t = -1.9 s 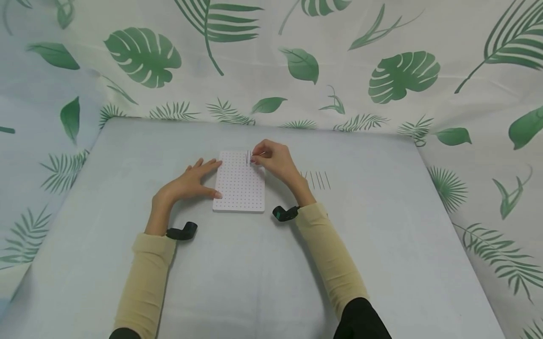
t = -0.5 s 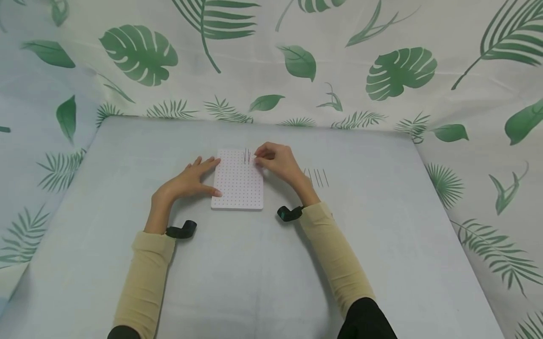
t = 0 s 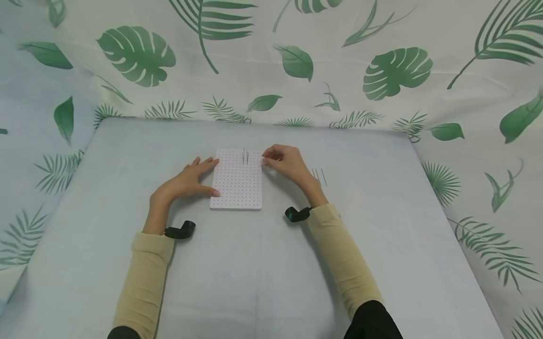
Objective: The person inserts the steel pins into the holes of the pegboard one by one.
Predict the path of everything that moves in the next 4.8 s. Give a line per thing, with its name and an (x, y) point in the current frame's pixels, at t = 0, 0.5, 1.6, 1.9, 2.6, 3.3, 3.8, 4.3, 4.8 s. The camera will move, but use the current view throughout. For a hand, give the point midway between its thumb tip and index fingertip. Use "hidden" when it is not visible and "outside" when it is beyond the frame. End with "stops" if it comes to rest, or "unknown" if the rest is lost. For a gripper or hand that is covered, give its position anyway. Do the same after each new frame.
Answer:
thin steel pin: (299, 175) (299, 175) (299, 175) (299, 175) (301, 175) (304, 169) (300, 165) (294, 162) (284, 159)
right hand: (274, 159) (285, 159) (312, 167) (312, 171) (313, 175) (313, 168) (307, 165) (299, 161) (290, 159)

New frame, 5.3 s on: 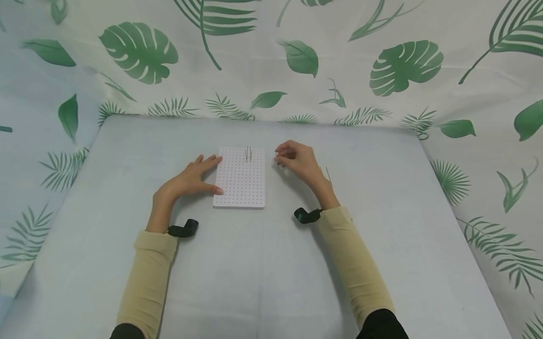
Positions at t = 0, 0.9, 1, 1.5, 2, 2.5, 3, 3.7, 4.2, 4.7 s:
thin steel pin: (277, 155) (266, 154) (264, 154) (256, 154) (250, 155) (247, 156) stops
right hand: (286, 156) (275, 155) (274, 155) (267, 154) (262, 155) (258, 156) (258, 156) (256, 159) (260, 161) (276, 165)

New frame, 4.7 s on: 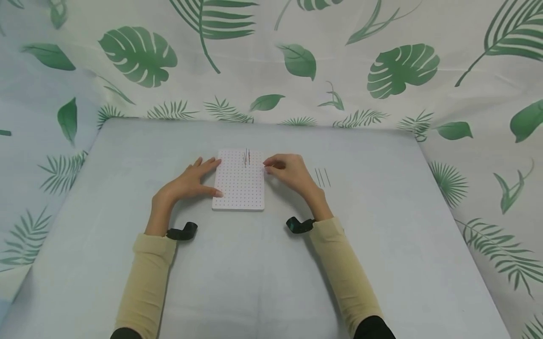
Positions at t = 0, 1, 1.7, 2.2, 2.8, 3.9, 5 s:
thin steel pin: (305, 176) (305, 176) (305, 176) (305, 176) (306, 175) (311, 170) (307, 165)
right hand: (275, 167) (298, 168) (313, 167) (316, 174) (315, 176) (320, 168) (314, 166)

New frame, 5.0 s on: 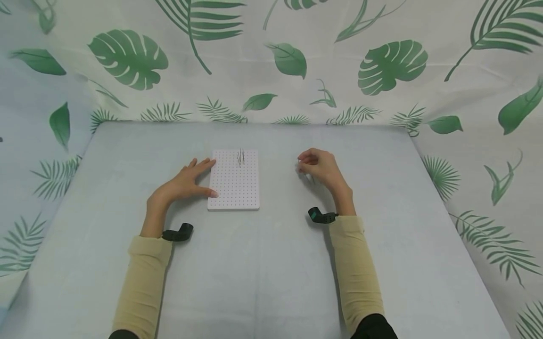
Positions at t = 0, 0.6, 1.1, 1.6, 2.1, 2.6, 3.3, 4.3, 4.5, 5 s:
thin steel pin: (300, 163) (299, 164) (298, 164) (298, 160) (292, 162) (284, 162) (273, 157) (262, 158) (261, 158) (255, 157)
right hand: (308, 164) (308, 164) (306, 165) (303, 162) (297, 164) (290, 165) (278, 160) (268, 160) (267, 160) (263, 157)

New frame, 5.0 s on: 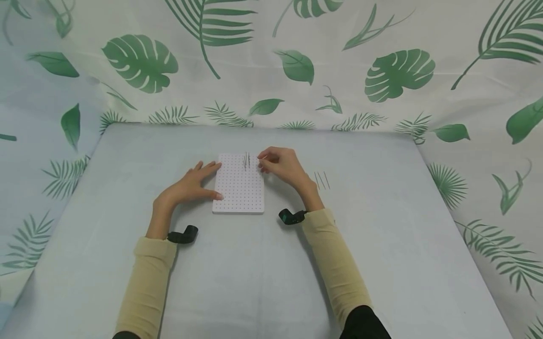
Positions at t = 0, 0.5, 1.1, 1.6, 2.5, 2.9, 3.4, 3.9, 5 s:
thin steel pin: (260, 161) (254, 162) (250, 163) stops
right hand: (269, 161) (264, 160) (261, 161) (260, 163) (266, 165) (272, 164) (282, 165) (292, 168) (320, 176)

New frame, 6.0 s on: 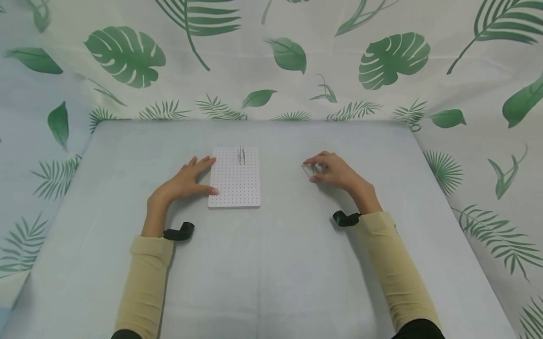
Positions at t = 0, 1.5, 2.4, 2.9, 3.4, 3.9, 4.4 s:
thin steel pin: (306, 171) (309, 164) (302, 161) (297, 163) (293, 163) stops
right hand: (317, 172) (319, 163) (311, 161) (306, 164) (301, 163) (294, 162) (288, 164)

